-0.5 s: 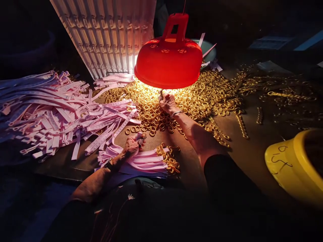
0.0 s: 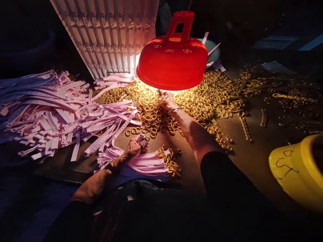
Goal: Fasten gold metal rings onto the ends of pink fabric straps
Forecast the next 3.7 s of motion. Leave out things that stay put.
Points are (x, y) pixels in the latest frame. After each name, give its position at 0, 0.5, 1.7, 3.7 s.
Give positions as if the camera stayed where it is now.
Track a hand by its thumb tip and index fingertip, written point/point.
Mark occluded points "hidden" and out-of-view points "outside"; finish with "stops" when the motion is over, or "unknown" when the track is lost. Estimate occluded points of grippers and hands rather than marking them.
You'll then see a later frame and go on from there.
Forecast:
pink fabric strap: (141, 140) (138, 128) (142, 131) (153, 167)
gold metal ring: hidden (159, 121) (149, 132) (159, 161)
left hand: (151, 140)/(144, 141) (152, 131)/(149, 133) (151, 130)/(145, 136) (161, 164)/(151, 166)

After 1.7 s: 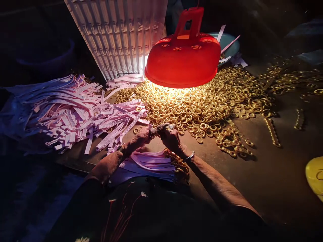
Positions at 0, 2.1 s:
pink fabric strap: (150, 129) (159, 164)
gold metal ring: (157, 131) (165, 159)
left hand: (159, 129)/(153, 134) (167, 161)/(157, 163)
right hand: (157, 129)/(161, 132) (157, 162)/(163, 156)

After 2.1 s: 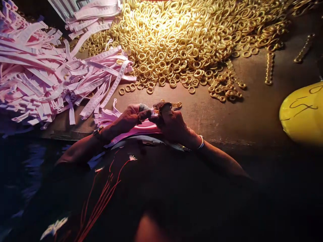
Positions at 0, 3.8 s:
bunch of pink fabric straps: (100, 75) (114, 73)
left hand: (156, 113)/(147, 118) (111, 91)/(111, 79)
right hand: (147, 116)/(154, 111) (215, 90)/(221, 86)

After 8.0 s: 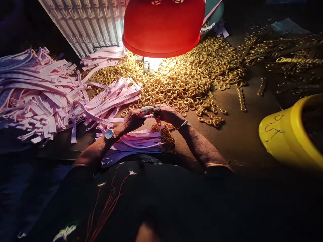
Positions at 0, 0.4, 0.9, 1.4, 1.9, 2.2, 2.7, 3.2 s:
pink fabric strap: (146, 116) (141, 112) (142, 112) (141, 108) (141, 116) (142, 119) (143, 123) (149, 133)
gold metal ring: (155, 113) (149, 113) (149, 113) (149, 101) (149, 107) (148, 109) (151, 111) (154, 129)
right hand: (150, 109)/(154, 111) (147, 109)/(152, 113) (147, 113)/(151, 116) (151, 97)/(151, 102) (147, 99)/(146, 102) (147, 103)/(148, 106) (149, 103)/(154, 110) (148, 132)/(153, 129)

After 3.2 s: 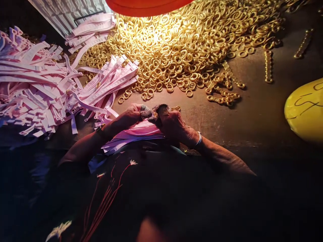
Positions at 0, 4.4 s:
left hand: (160, 112)/(147, 117) (140, 90)/(141, 90)

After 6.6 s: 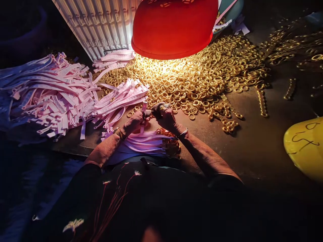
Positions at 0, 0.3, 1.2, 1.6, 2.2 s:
pink fabric strap: (143, 118) (142, 114) (150, 119) (149, 123) (156, 139)
gold metal ring: (152, 113) (159, 101) (159, 109) (160, 110) (163, 135)
left hand: (155, 108)/(151, 113) (144, 96)/(149, 106) (159, 108)/(150, 112) (162, 110)/(155, 115) (166, 134)/(156, 135)
right hand: (150, 110)/(156, 113) (165, 93)/(161, 100) (157, 102)/(156, 106) (157, 103)/(159, 107) (154, 136)/(163, 133)

